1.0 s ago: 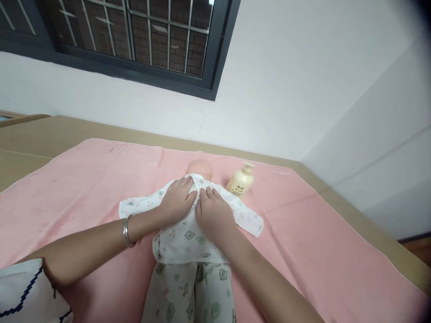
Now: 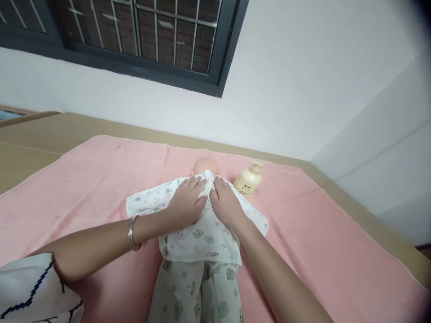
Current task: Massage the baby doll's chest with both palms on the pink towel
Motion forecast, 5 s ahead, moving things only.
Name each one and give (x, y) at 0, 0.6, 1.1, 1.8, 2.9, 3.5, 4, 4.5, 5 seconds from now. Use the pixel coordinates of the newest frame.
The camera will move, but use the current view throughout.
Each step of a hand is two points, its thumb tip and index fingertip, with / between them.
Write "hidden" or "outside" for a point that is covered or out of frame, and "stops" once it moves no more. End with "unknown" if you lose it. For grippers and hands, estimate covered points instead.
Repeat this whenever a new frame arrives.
right hand: (213, 187)/(213, 177) (212, 190)/(210, 179) (212, 189)/(210, 179) (213, 191)/(208, 185) (213, 188)/(205, 183) (212, 188)/(206, 182) (213, 188)/(206, 181) (212, 188)/(207, 178) (211, 190)/(207, 182)

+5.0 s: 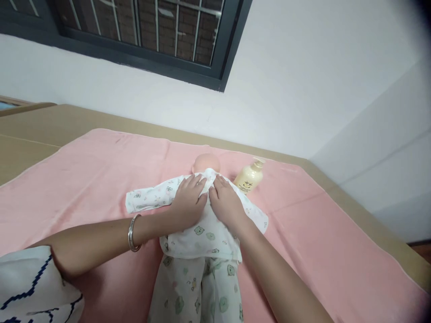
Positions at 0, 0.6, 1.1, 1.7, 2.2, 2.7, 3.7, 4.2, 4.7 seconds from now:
left hand: (204, 190)/(207, 178) (204, 192)/(208, 179) (203, 195)/(207, 181) (204, 194)/(208, 180) (206, 195)/(209, 179) (206, 194)/(209, 179) (199, 193)/(202, 175) (200, 193)/(201, 176) (231, 146)/(247, 154)
right hand: (213, 186)/(209, 178) (213, 184)/(207, 180) (213, 186)/(209, 181) (213, 186)/(207, 182) (212, 185)/(205, 177) (213, 186)/(209, 176) (205, 192)/(203, 176) (206, 194)/(202, 180) (266, 168)/(268, 151)

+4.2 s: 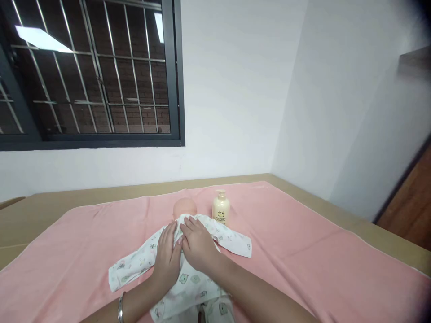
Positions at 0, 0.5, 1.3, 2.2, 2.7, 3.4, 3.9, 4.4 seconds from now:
left hand: (178, 237)/(177, 221) (190, 189)/(205, 190) (192, 199)/(205, 202) unknown
right hand: (184, 236)/(179, 224) (222, 196)/(221, 183) (220, 195)/(220, 187) unknown

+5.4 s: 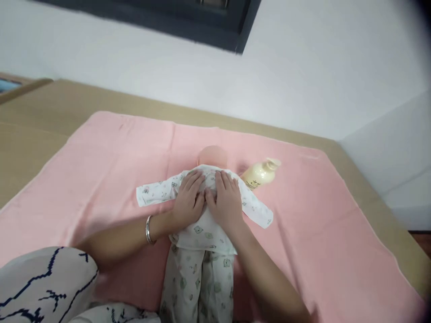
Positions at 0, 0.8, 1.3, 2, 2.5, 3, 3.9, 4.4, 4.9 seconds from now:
baby doll in white patterned pajamas: (205, 226) (201, 225) (205, 223) (208, 225) (206, 223) (203, 215) (204, 218) (201, 216) (197, 212)
left hand: (202, 190)/(208, 175) (201, 189)/(206, 177) (204, 188)/(208, 176) (207, 191)/(212, 182) (208, 188)/(212, 177) (206, 179)/(210, 168) (208, 187)/(210, 175) (207, 179)/(207, 166) (208, 178)/(206, 169)
right hand: (209, 187)/(217, 171) (209, 189)/(214, 174) (215, 195)/(218, 179) (216, 188)/(223, 174) (216, 186)/(221, 173) (217, 180)/(219, 169) (215, 186)/(214, 178) (214, 187)/(214, 183) (212, 187)/(212, 183)

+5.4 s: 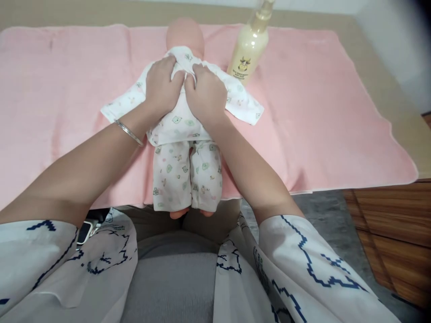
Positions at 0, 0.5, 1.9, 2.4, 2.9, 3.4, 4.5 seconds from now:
baby doll in white patterned pajamas: (185, 122) (187, 124) (195, 132) stops
right hand: (188, 71)/(183, 77) (188, 71)/(188, 75) (193, 65)/(193, 59) (195, 68)/(199, 56) (196, 67)/(197, 56) (193, 72)/(193, 58) (190, 73)/(191, 61)

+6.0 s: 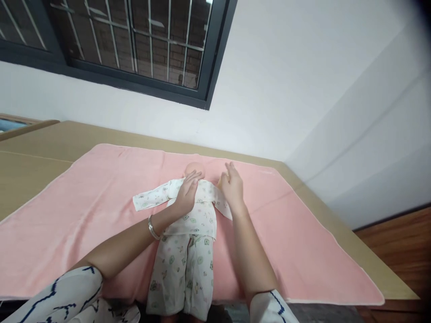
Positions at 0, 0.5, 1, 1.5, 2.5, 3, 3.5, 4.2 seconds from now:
left hand: (195, 178)/(204, 177) (215, 159)/(223, 161) (209, 163)/(219, 165) (181, 172)/(192, 173) (192, 201)/(211, 183) unknown
right hand: (223, 173)/(224, 163) (231, 171)/(229, 162) (224, 167)/(227, 164) (205, 174)/(208, 169) (166, 257)/(197, 200) (150, 264)/(157, 221) (154, 249)/(152, 207) (181, 190)/(180, 183)

